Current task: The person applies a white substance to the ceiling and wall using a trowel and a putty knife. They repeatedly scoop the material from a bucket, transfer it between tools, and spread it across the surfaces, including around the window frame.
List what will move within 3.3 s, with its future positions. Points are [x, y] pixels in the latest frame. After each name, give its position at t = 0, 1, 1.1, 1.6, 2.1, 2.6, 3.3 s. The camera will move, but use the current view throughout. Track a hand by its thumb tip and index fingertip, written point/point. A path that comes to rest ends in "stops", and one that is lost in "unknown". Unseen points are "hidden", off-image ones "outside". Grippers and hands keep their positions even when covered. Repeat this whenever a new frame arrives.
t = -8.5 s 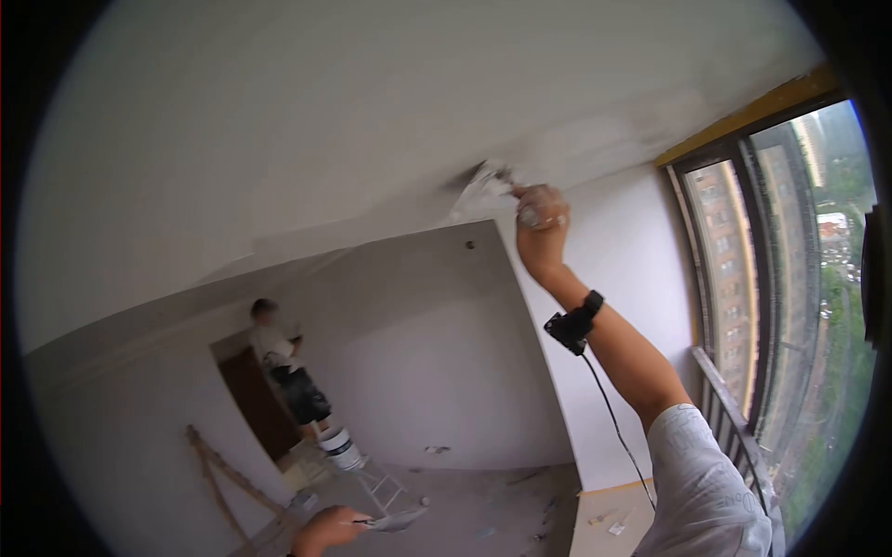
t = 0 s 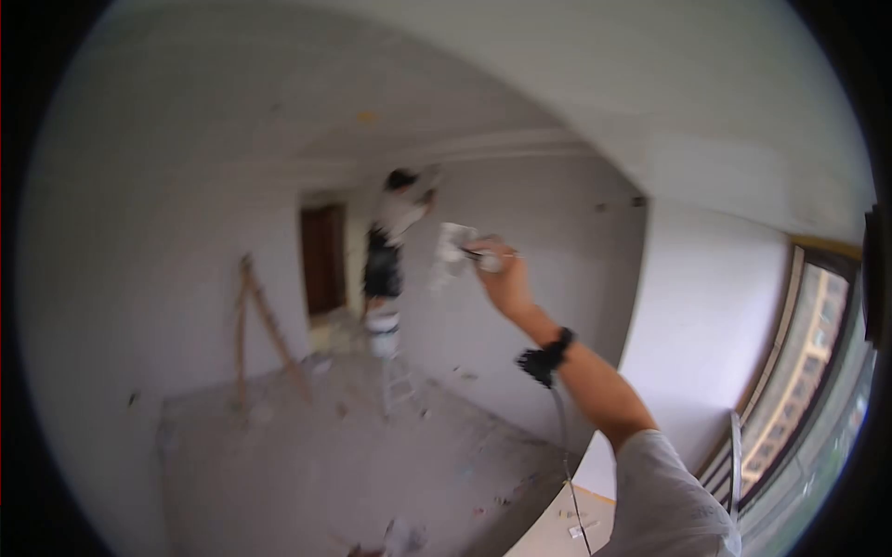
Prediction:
wide putty knife with dark handle: [399, 540] [431, 546] [432, 548] outside [411, 548] [420, 553] outside
rectangular steel plastering trowel: [454, 253] [468, 525] [489, 521] [492, 510] [499, 529] [479, 537] outside
left hand: [384, 554]/outside outside outside outside [384, 556]/outside outside outside
right hand: [476, 262]/[472, 249] [489, 517]/[477, 517] [514, 510]/[501, 513] [503, 528]/[496, 507] [510, 548]/[521, 537] outside/[481, 550] outside

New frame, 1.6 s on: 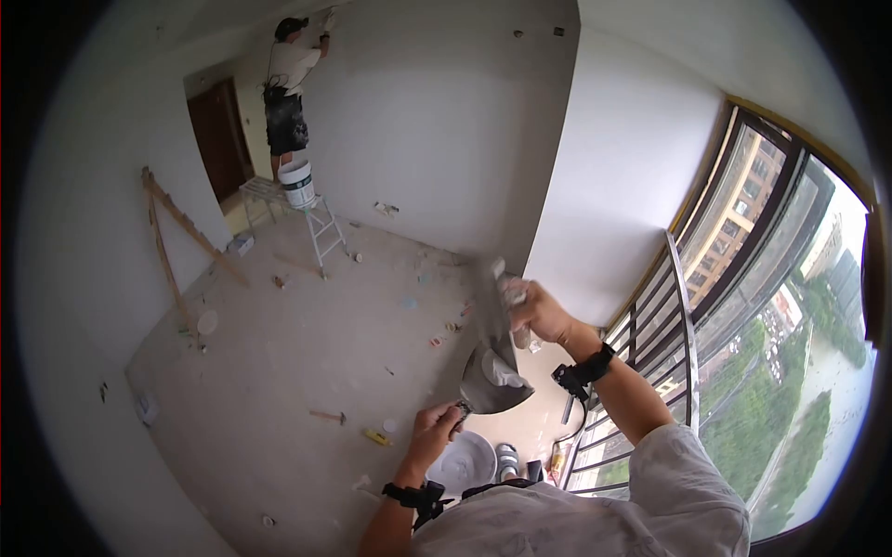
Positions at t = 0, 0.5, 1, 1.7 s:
wide putty knife with dark handle: [486, 389] [427, 380] [439, 382] [487, 391]
rectangular steel plastering trowel: [495, 309] [500, 333] [484, 347] [571, 376]
left hand: [458, 409]/[464, 409] [406, 401]/[419, 408] [429, 410]/[444, 415] [463, 408]/[467, 419]
right hand: [512, 326]/[497, 305] [516, 352]/[523, 337] [485, 377]/[491, 361] [574, 371]/[548, 372]

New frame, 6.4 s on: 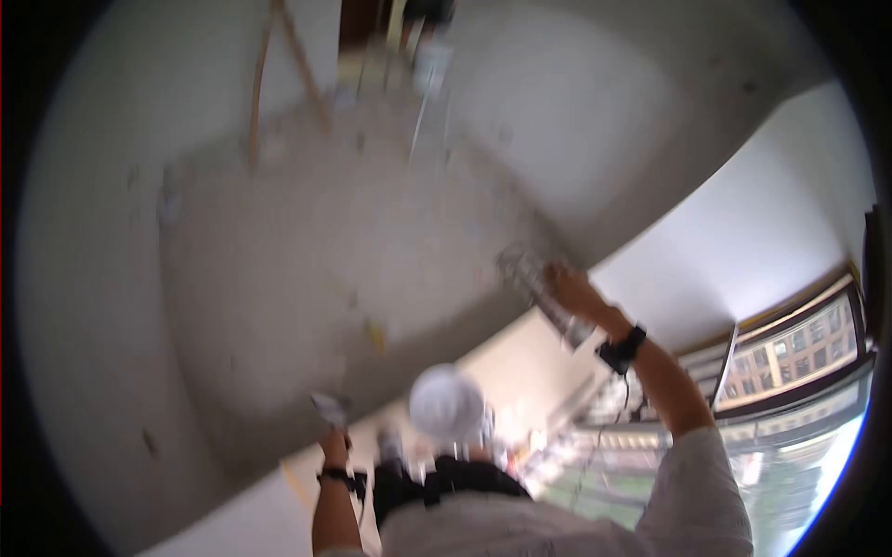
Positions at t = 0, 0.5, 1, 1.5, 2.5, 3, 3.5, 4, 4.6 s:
wide putty knife with dark handle: [332, 412] [331, 499] [324, 476] [409, 431] [496, 384] [473, 443] [297, 257] [343, 265] [657, 424]
rectangular steel plastering trowel: [544, 294] [472, 405] [447, 422] [480, 426] [618, 448] [449, 511] [299, 340] [339, 348] [609, 497]
left hand: [347, 440]/[347, 446] [338, 517]/[338, 516] [322, 490]/[327, 495] [378, 433]/[375, 451] [469, 441]/[457, 437] [432, 495]/[443, 476] [283, 309]/[299, 300] [331, 321]/[321, 335] [600, 489]/[603, 476]
right hand: [543, 288]/[549, 275] [461, 392]/[469, 399] [435, 416]/[446, 420] [507, 430]/[500, 422] [573, 478]/[592, 467] outside unknown

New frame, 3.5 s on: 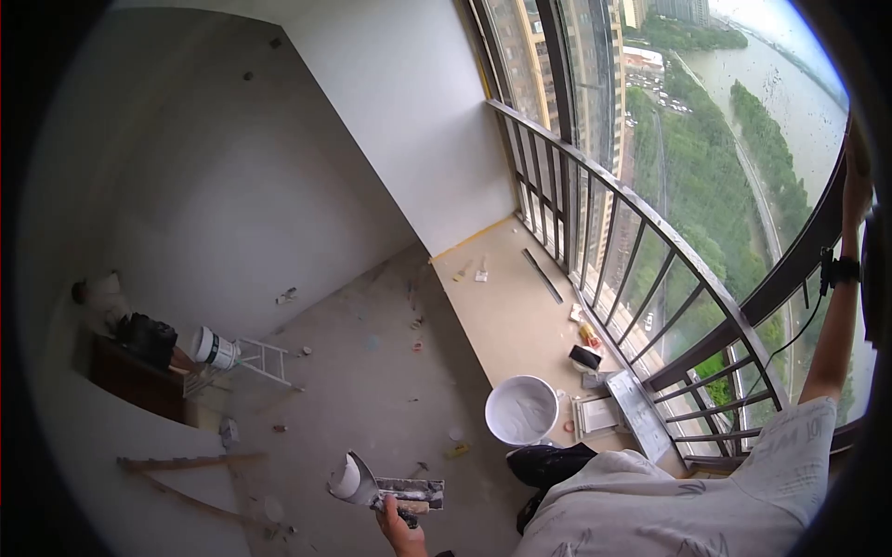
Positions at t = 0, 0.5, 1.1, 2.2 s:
wide putty knife with dark handle: [360, 486] [366, 462] [461, 319] [534, 331]
rectangular steel plastering trowel: [408, 494] [413, 473] [506, 347] [589, 344]
left hand: [387, 499]/[386, 490] [396, 474]/[404, 481] [491, 358]/[490, 351] [496, 365]/[495, 342]

